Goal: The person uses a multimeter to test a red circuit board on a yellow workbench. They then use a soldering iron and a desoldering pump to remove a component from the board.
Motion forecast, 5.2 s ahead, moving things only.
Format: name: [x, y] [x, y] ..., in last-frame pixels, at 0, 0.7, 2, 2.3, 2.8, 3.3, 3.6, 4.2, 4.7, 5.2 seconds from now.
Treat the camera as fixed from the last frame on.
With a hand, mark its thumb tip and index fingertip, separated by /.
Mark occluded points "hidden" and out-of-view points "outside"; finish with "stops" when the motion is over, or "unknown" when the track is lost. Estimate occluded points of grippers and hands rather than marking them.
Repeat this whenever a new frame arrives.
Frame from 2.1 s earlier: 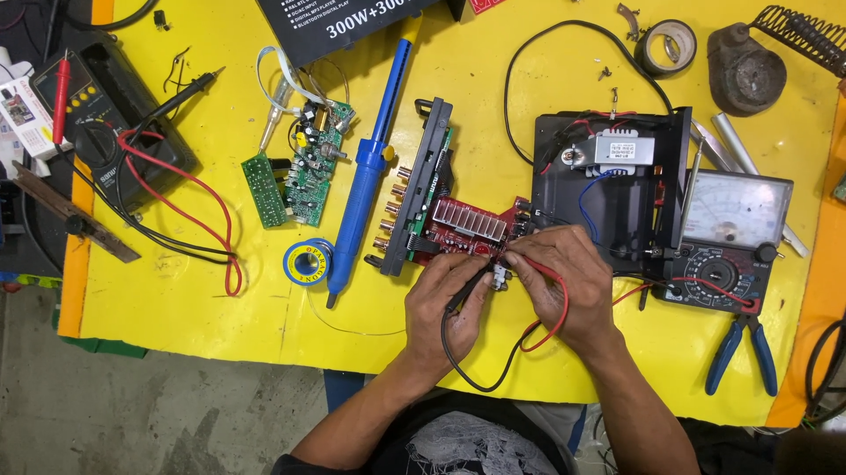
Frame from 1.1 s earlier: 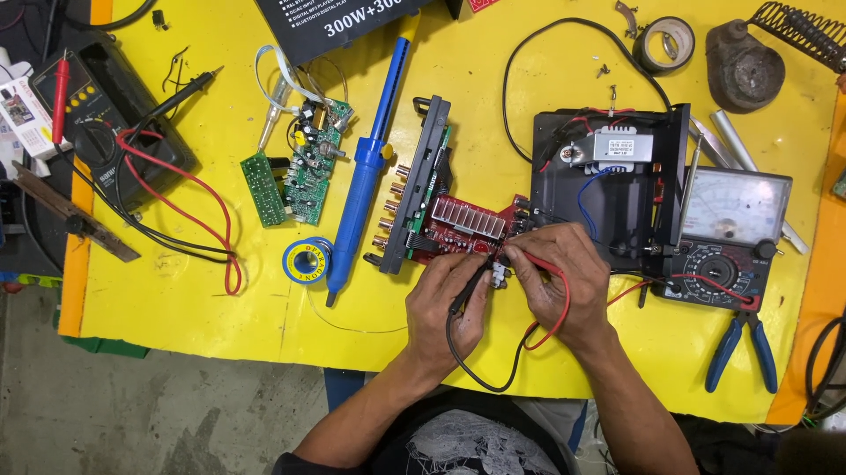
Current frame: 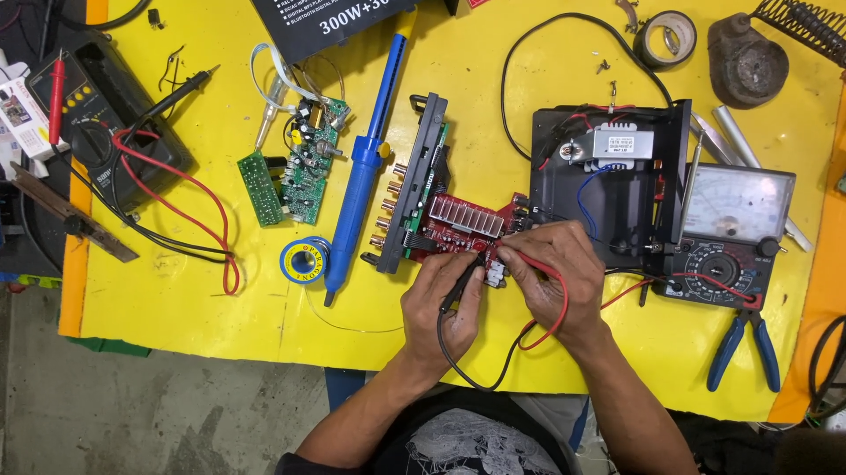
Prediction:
red circuit board with black connector panel: [453, 222] [453, 222] [453, 222] [453, 222] [453, 222] [453, 222] [453, 222] [461, 224] [462, 239] [452, 233]
red multimeter probe: [529, 260] [528, 261] [551, 254] [551, 255] [550, 256] [536, 258] [536, 257] [555, 249] [554, 272] [533, 286]
black multimeter probe: [463, 280] [460, 280] [456, 281] [457, 282] [458, 283] [459, 280] [458, 282] [454, 285] [431, 295] [418, 293]
left hand: [480, 272]/[478, 254] [477, 271]/[477, 254] [476, 273]/[475, 255] [479, 274]/[476, 255] [480, 274]/[477, 255] [479, 273]/[479, 254] [479, 273]/[478, 254] [475, 275]/[476, 258] [456, 282]/[454, 267] [450, 289]/[450, 273]
right hand: [499, 248]/[499, 242] [497, 246]/[498, 242] [519, 244]/[518, 237] [520, 244]/[519, 238] [519, 246]/[518, 238] [507, 248]/[507, 241] [505, 246]/[504, 240] [536, 238]/[530, 216] [543, 263]/[536, 247] [520, 288]/[517, 277]

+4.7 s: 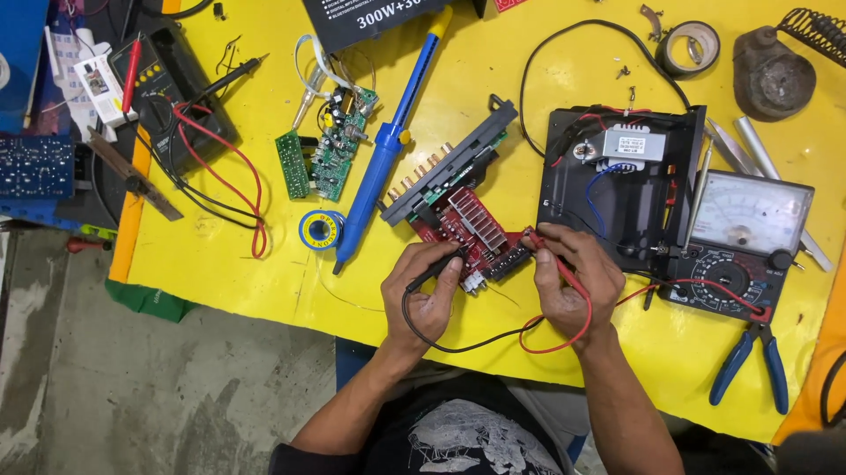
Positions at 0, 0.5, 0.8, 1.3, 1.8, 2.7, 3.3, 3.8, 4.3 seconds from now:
red multimeter probe: [551, 259] [531, 272] [522, 277] [517, 275] [519, 277] [519, 281] stops
right hand: [541, 249]/[536, 234] [518, 272]/[517, 262] [500, 273]/[497, 265] [495, 270]/[494, 262] [494, 270]/[493, 262] [495, 273]/[492, 267] stops

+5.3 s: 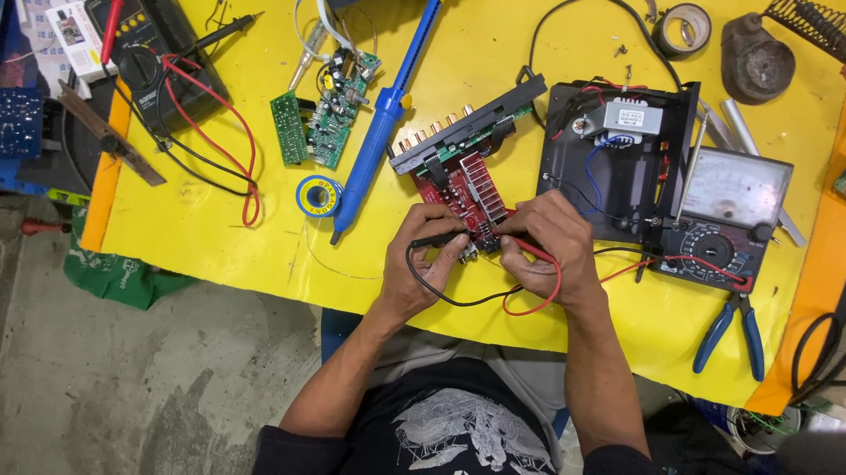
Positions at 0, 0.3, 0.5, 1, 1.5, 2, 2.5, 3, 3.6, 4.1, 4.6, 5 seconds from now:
red multimeter probe: [526, 245] [527, 245] [528, 243] [526, 245] [552, 241] [550, 234] [549, 235] [548, 236] [548, 232] [547, 231] [538, 214] [522, 208]
black multimeter probe: [438, 239] [437, 240] [439, 241] [442, 241] [437, 256] [471, 256] [490, 272] [497, 281] [483, 276] [489, 265] [424, 259] [411, 237]
left hand: [464, 236]/[465, 225] [466, 238]/[467, 228] [463, 238]/[466, 226] [466, 238]/[468, 226] [466, 245]/[469, 231] [497, 241]/[493, 226] [509, 243]/[506, 230] [507, 245]/[510, 232] [508, 240]/[507, 227] [510, 234]/[506, 223] [452, 241]/[452, 226] [429, 224]/[427, 205]
right hand: [502, 239]/[499, 235] [503, 237]/[501, 235] [500, 236]/[500, 235] [499, 235]/[500, 234] [524, 228]/[521, 228] [525, 224]/[523, 216] [524, 222]/[521, 219] [523, 222]/[521, 218] [527, 220]/[523, 213] [524, 220]/[520, 213] [524, 234]/[516, 217] [473, 255]/[502, 206]

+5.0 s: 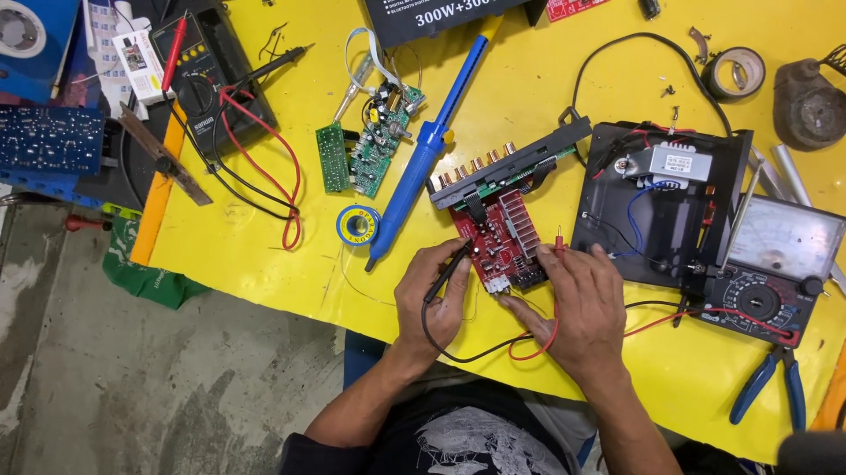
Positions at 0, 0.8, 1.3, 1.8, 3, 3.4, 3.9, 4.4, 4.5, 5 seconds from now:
red circuit board with black connector panel: [502, 226] [502, 224] [502, 224] [502, 224] [541, 217] [580, 222] [573, 228] [564, 231] [560, 228] [567, 231]
red multimeter probe: [559, 251] [526, 280] [527, 285] [532, 286] hidden hidden hidden hidden hidden hidden
black multimeter probe: [446, 273] [442, 259] [441, 259] [441, 261] [545, 368] stops
left hand: [466, 264]/[465, 244] [465, 253]/[470, 241] [467, 249]/[472, 240] [469, 253]/[473, 242] [488, 288]/[493, 253] [559, 301]/[566, 256] [580, 312]/[582, 262] [582, 324]/[572, 260] [580, 324]/[566, 260] [581, 318]/[575, 273]
right hand: [506, 293]/[540, 248] [511, 271]/[506, 261] [511, 269]/[507, 262] [513, 272]/[510, 263] [560, 239]/[570, 219] [544, 274]/[565, 242] [546, 298]/[586, 261] [543, 288]/[553, 249] [552, 299]/[556, 242] [564, 289]/[556, 244]

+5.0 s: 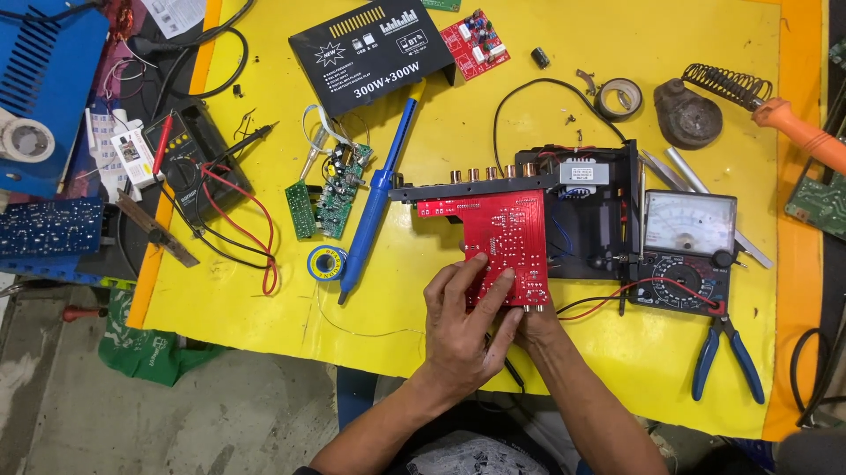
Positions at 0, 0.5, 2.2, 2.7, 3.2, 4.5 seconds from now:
red circuit board with black connector panel: [504, 240] [481, 235] [479, 255] [479, 255] [479, 255] [474, 243]
orange soldering iron: [780, 116] [780, 116] [788, 133] [790, 235] [599, 303] [573, 276]
left hand: [523, 310]/[504, 270] [502, 301]/[474, 262] [375, 224]/[361, 192] [377, 228]/[360, 194] [448, 278]/[426, 252] [506, 314]/[491, 256]
right hand: [508, 289]/[502, 255] [497, 278]/[484, 258] [817, 174]/[808, 172] [804, 313]/[797, 258] [581, 309]/[596, 295] [526, 305]/[557, 276]

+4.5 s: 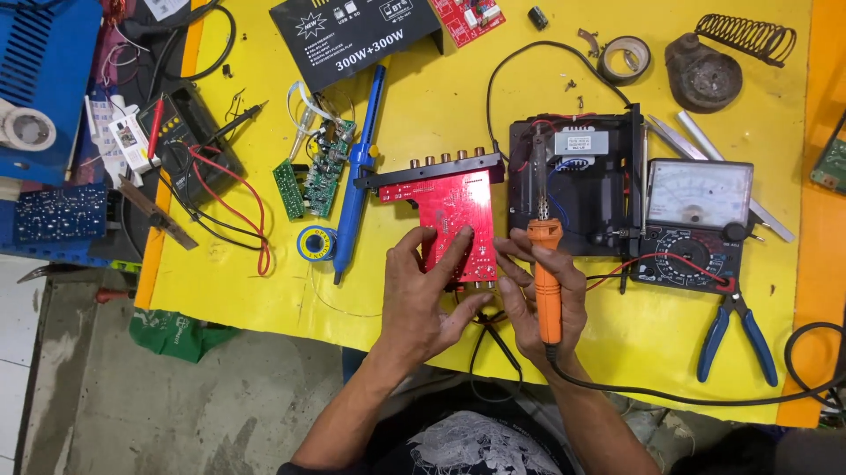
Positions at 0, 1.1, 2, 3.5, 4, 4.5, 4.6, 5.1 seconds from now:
red circuit board with black connector panel: [456, 219] [418, 197] [448, 219] [421, 212] [434, 215] [472, 237] [482, 239] [492, 247]
orange soldering iron: [545, 251] [595, 289] [588, 299] [606, 305] [604, 304] [557, 283] [549, 280] [549, 279]
left hand: [488, 292]/[469, 232] [380, 246]/[395, 222] [440, 297]/[422, 235] [417, 282]/[402, 226] [406, 277]/[410, 226] [458, 312]/[452, 252] [466, 320]/[459, 257] [498, 314]/[474, 263]
right hand: [505, 282]/[535, 252] [545, 311]/[580, 293] [560, 322]/[592, 304] [576, 328]/[611, 310] [572, 331]/[607, 314] [514, 326]/[556, 289] [508, 326]/[553, 288] [500, 330]/[573, 287]

